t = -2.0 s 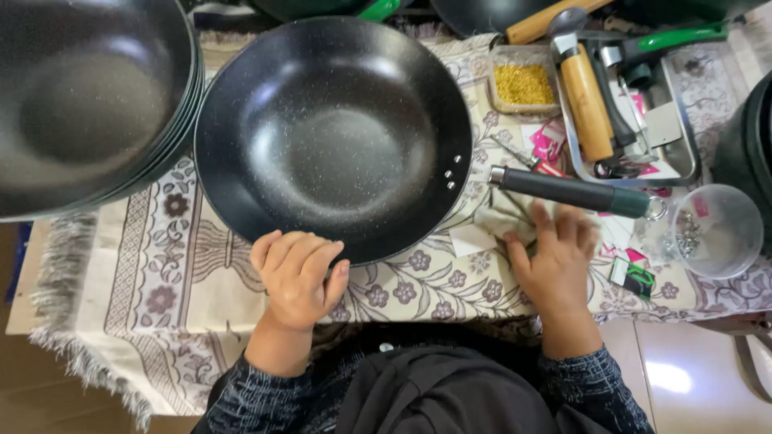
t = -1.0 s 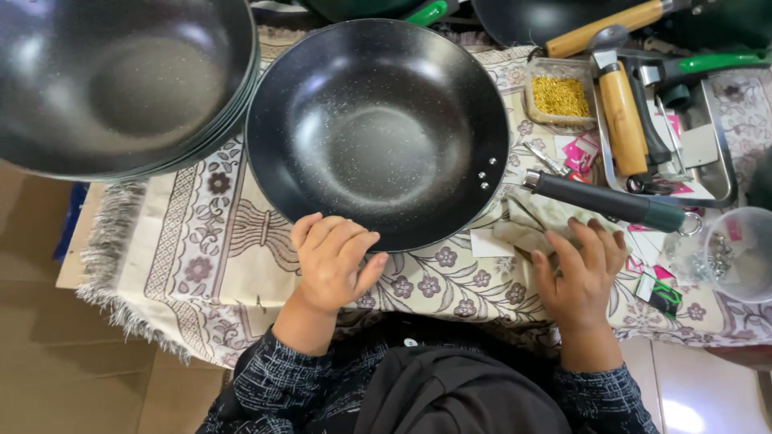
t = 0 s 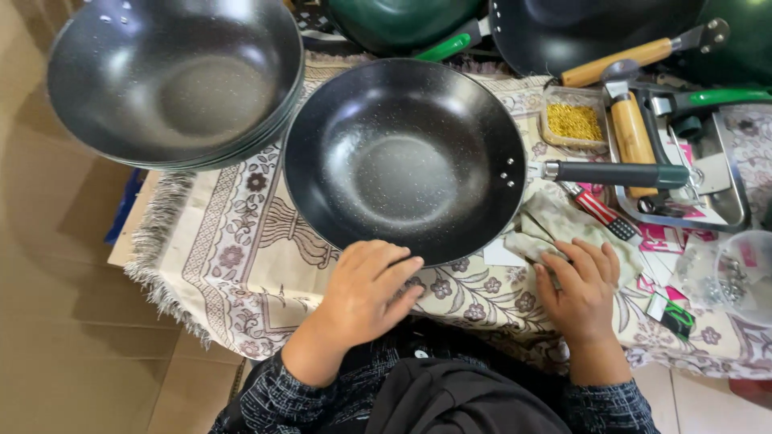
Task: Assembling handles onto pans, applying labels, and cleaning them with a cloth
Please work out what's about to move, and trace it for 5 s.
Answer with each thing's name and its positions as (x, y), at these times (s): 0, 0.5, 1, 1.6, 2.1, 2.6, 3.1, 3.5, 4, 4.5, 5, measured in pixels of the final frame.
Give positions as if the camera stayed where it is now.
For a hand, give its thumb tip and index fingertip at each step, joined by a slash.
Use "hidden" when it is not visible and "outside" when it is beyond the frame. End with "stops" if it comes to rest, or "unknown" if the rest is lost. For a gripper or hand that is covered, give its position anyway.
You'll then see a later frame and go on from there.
black speckled wok with dark handle: (405, 163) (400, 175) (417, 197) (417, 211) (418, 207) (415, 209) (407, 205) (397, 167) (407, 166) (401, 169) (390, 172)
stained pale green cloth: (567, 231) (590, 242) stops
left hand: (418, 286)/(420, 262) (427, 294)/(409, 278) (398, 284)/(391, 259) (364, 256)/(365, 240) (352, 253)/(359, 241) (349, 251)/(353, 237) (348, 252)/(348, 236) (391, 267)/(386, 250) (452, 282)/(455, 257) (515, 208)/(517, 182) (508, 176)/(508, 142)
right hand: (537, 265)/(543, 256) (459, 286)/(466, 255) (483, 307)/(487, 283) (539, 247)/(554, 220) (519, 199)/(520, 164) (526, 232)/(526, 210) (508, 294)/(512, 255) (463, 259)/(474, 230) (510, 272)/(520, 244) (612, 167)/(606, 158) (605, 130)/(608, 133)

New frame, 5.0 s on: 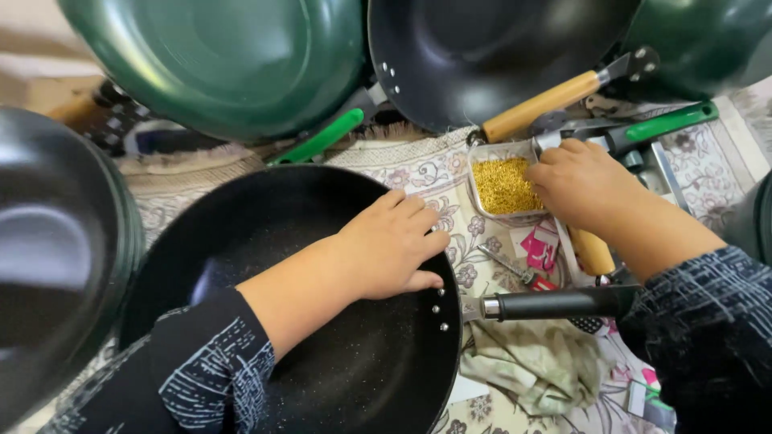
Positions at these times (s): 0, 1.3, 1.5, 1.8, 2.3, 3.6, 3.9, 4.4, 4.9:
black speckled wok with dark handle: (293, 311) (298, 344) stops
small gold pin: hidden (537, 295) (541, 433) outside outside (506, 415) (510, 415) outside outside
left hand: (439, 288)/(431, 242) (520, 352)/(536, 302) outside outside outside outside/(449, 422) (450, 433)/(442, 427) outside outside
right hand: (538, 183)/(542, 185) (542, 303)/(539, 304) (538, 430)/(542, 427) outside outside (510, 414)/(512, 409) (515, 416)/(515, 410) outside outside

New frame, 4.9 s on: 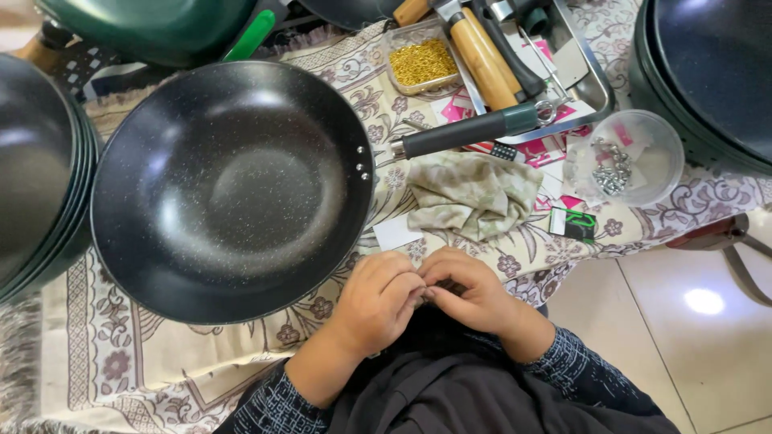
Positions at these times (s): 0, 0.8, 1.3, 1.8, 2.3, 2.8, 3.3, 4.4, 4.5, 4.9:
stained pale green cloth: (473, 194) (441, 187) (403, 194) (400, 189) (401, 192) (402, 193) (422, 189) stops
small gold pin: (426, 291) (574, 238) (531, 197) (534, 198) (537, 201) (578, 234) (535, 228) (531, 226) (534, 223) (483, 202)
small white and grey card: hidden hidden hidden hidden hidden hidden hidden (535, 186) (497, 198) (453, 193)
left hand: (425, 287)/(420, 283) (527, 237)/(530, 196) (499, 222)/(491, 210) (489, 212)/(485, 201) (496, 209)/(490, 199) (495, 209)/(490, 200) (540, 184)/(540, 180) (512, 198)/(524, 189) (473, 214)/(493, 193) (440, 206)/(444, 174)
right hand: (423, 290)/(422, 287) (578, 242)/(581, 238) (532, 203)/(535, 199) (537, 202)/(539, 197) (541, 204)/(542, 198) (580, 237)/(583, 233) (535, 232)/(538, 228) (533, 230)/(536, 226) (536, 228)/(539, 224) (481, 203)/(486, 199)

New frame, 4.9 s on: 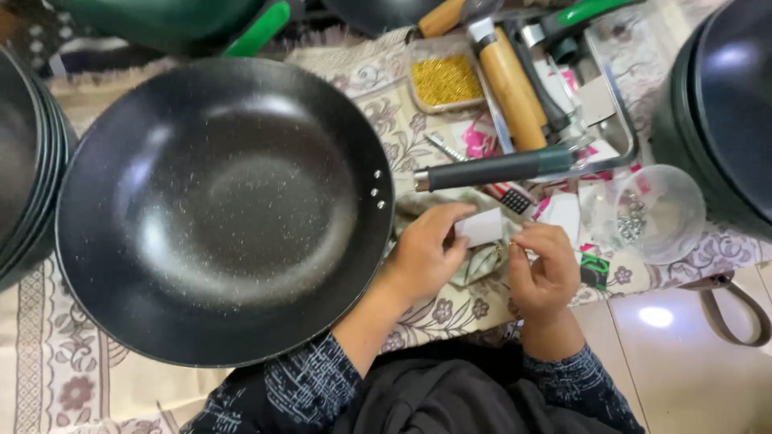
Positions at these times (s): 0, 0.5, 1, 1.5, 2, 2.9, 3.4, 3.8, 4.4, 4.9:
small gold pin: (513, 241) (505, 240) (502, 243) (492, 260) (541, 270) (622, 287) (611, 284) (601, 287) (522, 239) (481, 241)
small white and grey card: (480, 227) (486, 243) (489, 240) (481, 255) (482, 272) hidden hidden hidden hidden hidden
small pink and white card: hidden hidden hidden hidden hidden hidden hidden (546, 221) (472, 236) (467, 224)
left hand: (463, 238)/(474, 208) (487, 255)/(500, 224) (479, 245)/(484, 220) (471, 246)/(476, 236) (474, 262)/(478, 254) (568, 251)/(573, 247) (549, 230)/(563, 210) (531, 233)/(550, 196) (463, 235)/(480, 220) (468, 231)/(473, 212)
right hand: (511, 242)/(517, 239) (506, 244)/(510, 240) (502, 246)/(507, 240) (492, 258)/(493, 261) (548, 309)/(549, 311) (627, 286)/(627, 286) (611, 284)/(613, 284) (601, 288)/(603, 287) (520, 240)/(523, 237) (479, 244)/(484, 243)

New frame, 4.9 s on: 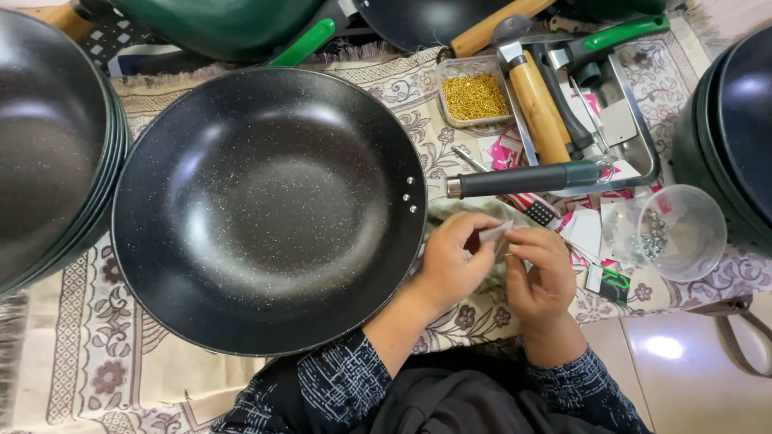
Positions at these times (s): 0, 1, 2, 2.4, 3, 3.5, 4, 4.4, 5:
small gold pin: (508, 250) (533, 243) (518, 249) (514, 248) (519, 249) (513, 249) (533, 246) (516, 244) (532, 249)
small pink and white card: (493, 233) (517, 256) (508, 248) (509, 249) (511, 254) (508, 254) (512, 255) (507, 253) (524, 256)
left hand: (494, 240)/(501, 221) (520, 257)/(525, 247) (505, 248)/(504, 232) (513, 251)/(516, 238) (508, 245)/(513, 229) (513, 253)/(513, 232) (505, 247)/(508, 231) (503, 246)/(509, 238) (516, 262)/(520, 244)
right hand: (506, 252)/(511, 251) (533, 245)/(541, 244) (519, 251)/(526, 247) (511, 249)/(519, 245) (519, 248)/(526, 245) (515, 247)/(518, 244) (535, 245)/(538, 245) (513, 244)/(524, 247) (529, 248)/(535, 252)

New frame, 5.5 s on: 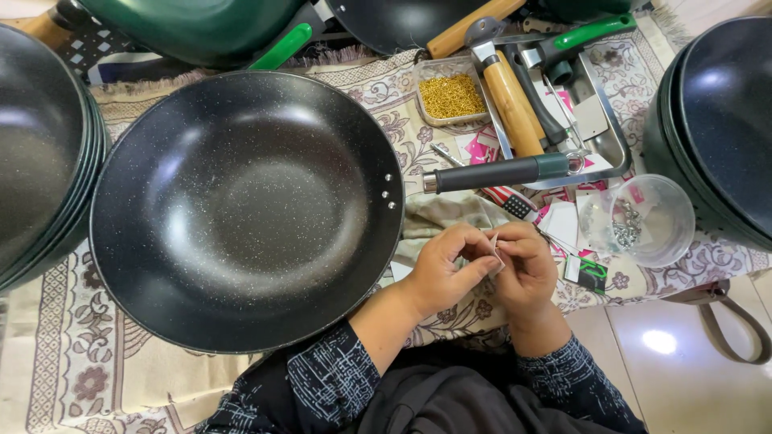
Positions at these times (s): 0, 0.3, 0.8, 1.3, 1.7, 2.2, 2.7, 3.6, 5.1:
small gold pin: (496, 245) (494, 242) (498, 242) (499, 240) (497, 237) (502, 240) (487, 231) (481, 229) (476, 230)
small pink and white card: (496, 250) (494, 247) (497, 247) (492, 241) (489, 246) (480, 245) (478, 243) (476, 241) (478, 250)
left hand: (499, 257)/(491, 248) (499, 254)/(490, 248) (502, 256)/(496, 250) (491, 256)/(487, 232) (486, 245)/(487, 221) (476, 237)/(479, 220) (483, 240)/(487, 224) (480, 240)/(482, 224) (473, 234)/(475, 229)
right hand: (493, 249)/(497, 248) (492, 247)/(497, 247) (494, 243)/(498, 249) (498, 236)/(507, 242) (496, 234)/(506, 235) (505, 235)/(511, 241) (486, 229)/(488, 230) (483, 230)/(483, 229) (481, 233)/(477, 228)

